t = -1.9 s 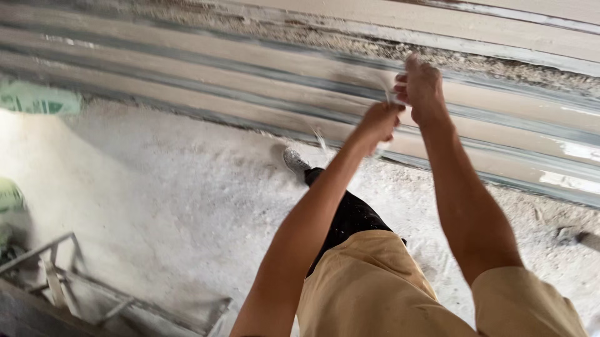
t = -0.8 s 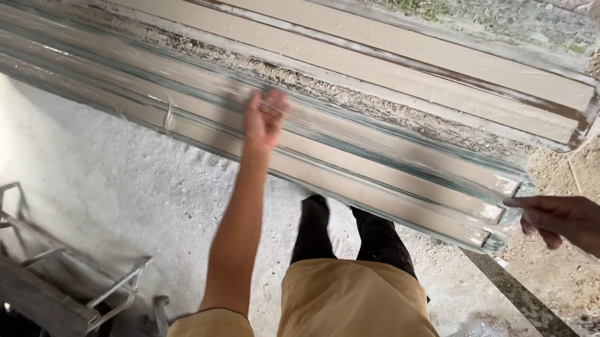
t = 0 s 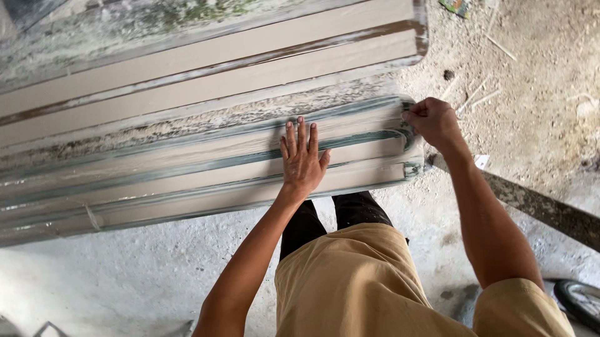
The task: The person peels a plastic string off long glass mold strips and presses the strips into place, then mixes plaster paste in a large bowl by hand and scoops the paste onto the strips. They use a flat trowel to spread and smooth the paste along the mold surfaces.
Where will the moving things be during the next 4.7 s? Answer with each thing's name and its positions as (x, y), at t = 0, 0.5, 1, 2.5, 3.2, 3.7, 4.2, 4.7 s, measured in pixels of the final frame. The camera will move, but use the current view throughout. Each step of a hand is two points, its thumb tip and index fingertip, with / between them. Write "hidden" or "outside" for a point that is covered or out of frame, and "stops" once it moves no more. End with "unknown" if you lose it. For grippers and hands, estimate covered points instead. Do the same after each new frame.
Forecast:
white fiber strand bundle: (352, 129) (353, 134) (376, 132) (261, 124) stops
white fiber strand bundle: (92, 217) (92, 217) (92, 217) (92, 217) (125, 211) (135, 224) (236, 190) (327, 174)
left hand: (329, 150)/(312, 125) (392, 147)/(379, 116) (407, 121)/(412, 132) (268, 167)/(254, 141) (141, 218)/(126, 219) (119, 196)/(123, 206) (129, 187)/(139, 181) (273, 210)/(269, 198)
right hand: (403, 115)/(411, 114) (414, 150)/(421, 143) (427, 158)/(431, 155) (305, 164)/(317, 131) (194, 207)/(197, 183) (144, 205)/(138, 219) (372, 186)/(378, 185) (393, 143)/(396, 143)

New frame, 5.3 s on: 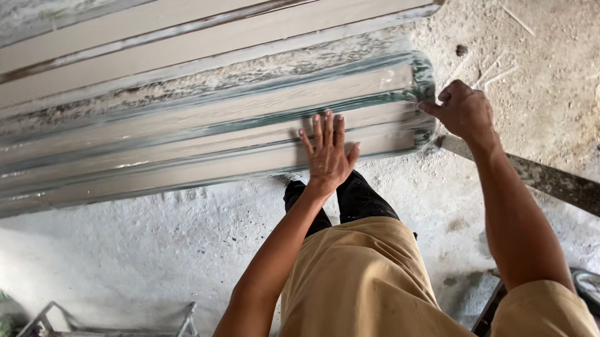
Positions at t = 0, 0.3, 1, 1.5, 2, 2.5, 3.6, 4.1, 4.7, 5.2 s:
white fiber strand bundle: (375, 129) (408, 119) (471, 114) (419, 133) (409, 122) (247, 108) stops
white fiber strand bundle: (46, 206) (46, 206) (46, 206) (46, 206) (46, 206) (46, 206) (46, 206) (46, 206) (46, 206) (72, 202)
left hand: (358, 142)/(340, 113) (399, 141)/(389, 109) (441, 128)/(434, 109) (370, 137)/(362, 105) (404, 123)/(414, 110) (393, 94)/(391, 91) (317, 153)/(315, 129) (213, 162)/(197, 139) (127, 212)/(110, 202) (130, 213)/(111, 207)
right hand: (419, 108)/(446, 98) (431, 107)/(446, 104) (483, 112)/(481, 114) (386, 165)/(397, 144) (449, 149)/(464, 131) (424, 142)/(433, 134) (336, 150)/(352, 118) (225, 169)/(235, 136) (116, 188)/(117, 157) (57, 198)/(52, 167)

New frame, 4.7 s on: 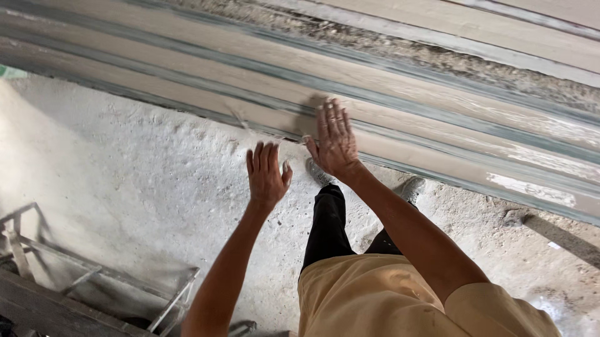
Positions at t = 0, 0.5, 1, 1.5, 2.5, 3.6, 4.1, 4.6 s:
white fiber strand bundle: (240, 120) (255, 128) (267, 135) (302, 169) (518, 178) (590, 222) (566, 224) (499, 182)
left hand: (286, 163)/(275, 145) (264, 162)/(244, 147) (286, 140)/(279, 138) (271, 126)/(280, 136) (419, 147)/(416, 141) (591, 248)/(598, 214) outside (577, 215)/(584, 207)
right hand: (306, 136)/(323, 106) (233, 116)/(245, 82) (313, 190)/(316, 169) (314, 181)/(313, 196) outside outside outside outside/(598, 213)

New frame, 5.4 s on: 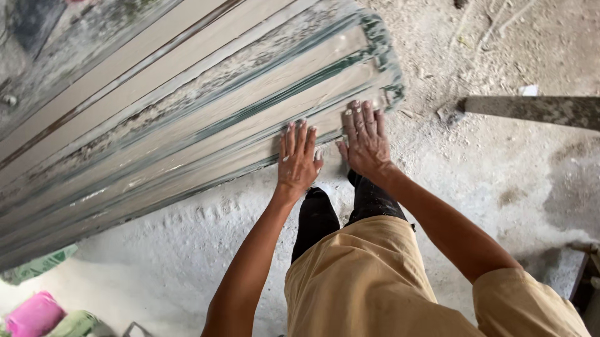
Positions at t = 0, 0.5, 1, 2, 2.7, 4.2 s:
left hand: (320, 153)/(311, 128) (227, 179)/(204, 165) (138, 222)/(123, 218) (131, 219)/(120, 209) (136, 223)/(128, 211) (48, 243)/(33, 235)
right hand: (338, 141)/(348, 109) (239, 180)/(238, 153) (145, 192)/(146, 192) (151, 195)/(148, 193) (209, 174)/(210, 174) (61, 242)/(61, 220)

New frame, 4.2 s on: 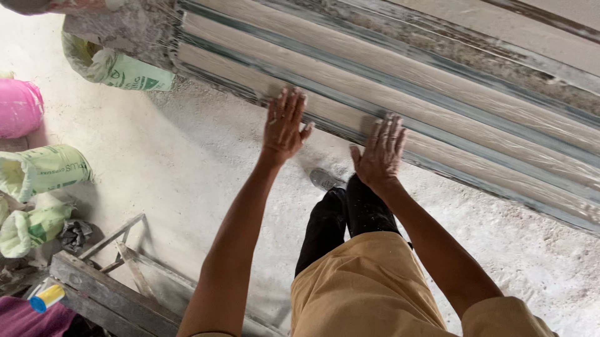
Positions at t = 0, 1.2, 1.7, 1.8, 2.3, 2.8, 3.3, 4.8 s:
left hand: (312, 122)/(302, 92) (248, 101)/(252, 91) (220, 86)/(225, 73) (218, 86)/(223, 76) (188, 72)/(189, 55) (173, 87)/(171, 66) (161, 94)/(158, 79) outside
right hand: (353, 144)/(381, 120) (254, 133)/(277, 117) (220, 117)/(241, 98) (218, 113)/(239, 95) (220, 67)/(246, 48) (197, 40)/(224, 19) (239, 55)/(263, 36) outside

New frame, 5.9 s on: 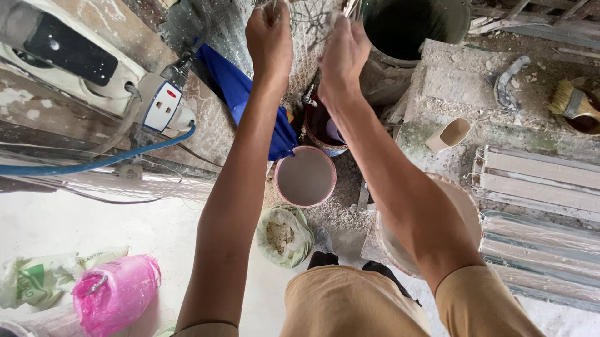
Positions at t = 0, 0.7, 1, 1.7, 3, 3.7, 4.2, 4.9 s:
bunch of wire loops: (323, 21) (366, 107) (409, 145) (531, 283) (553, 280) (553, 280) (551, 280) (549, 280)
single wire loop: hidden hidden hidden (484, 242) (416, 231) (439, 228) (441, 221) (435, 219)
left hand: (282, 1)/(287, 17) (282, 41)/(275, 33) (367, 156)/(371, 147) (497, 249)/(490, 244) (420, 234)/(417, 232) (457, 232)/(435, 222) (459, 229)/(437, 220) (435, 251)/(434, 243)
right hand: (339, 21)/(330, 21) (363, 116)/(353, 124) (397, 163)/(384, 168) (504, 263)/(503, 256) (436, 235)/(431, 230) (461, 232)/(473, 232) (469, 255)/(473, 238) (508, 270)/(508, 266)

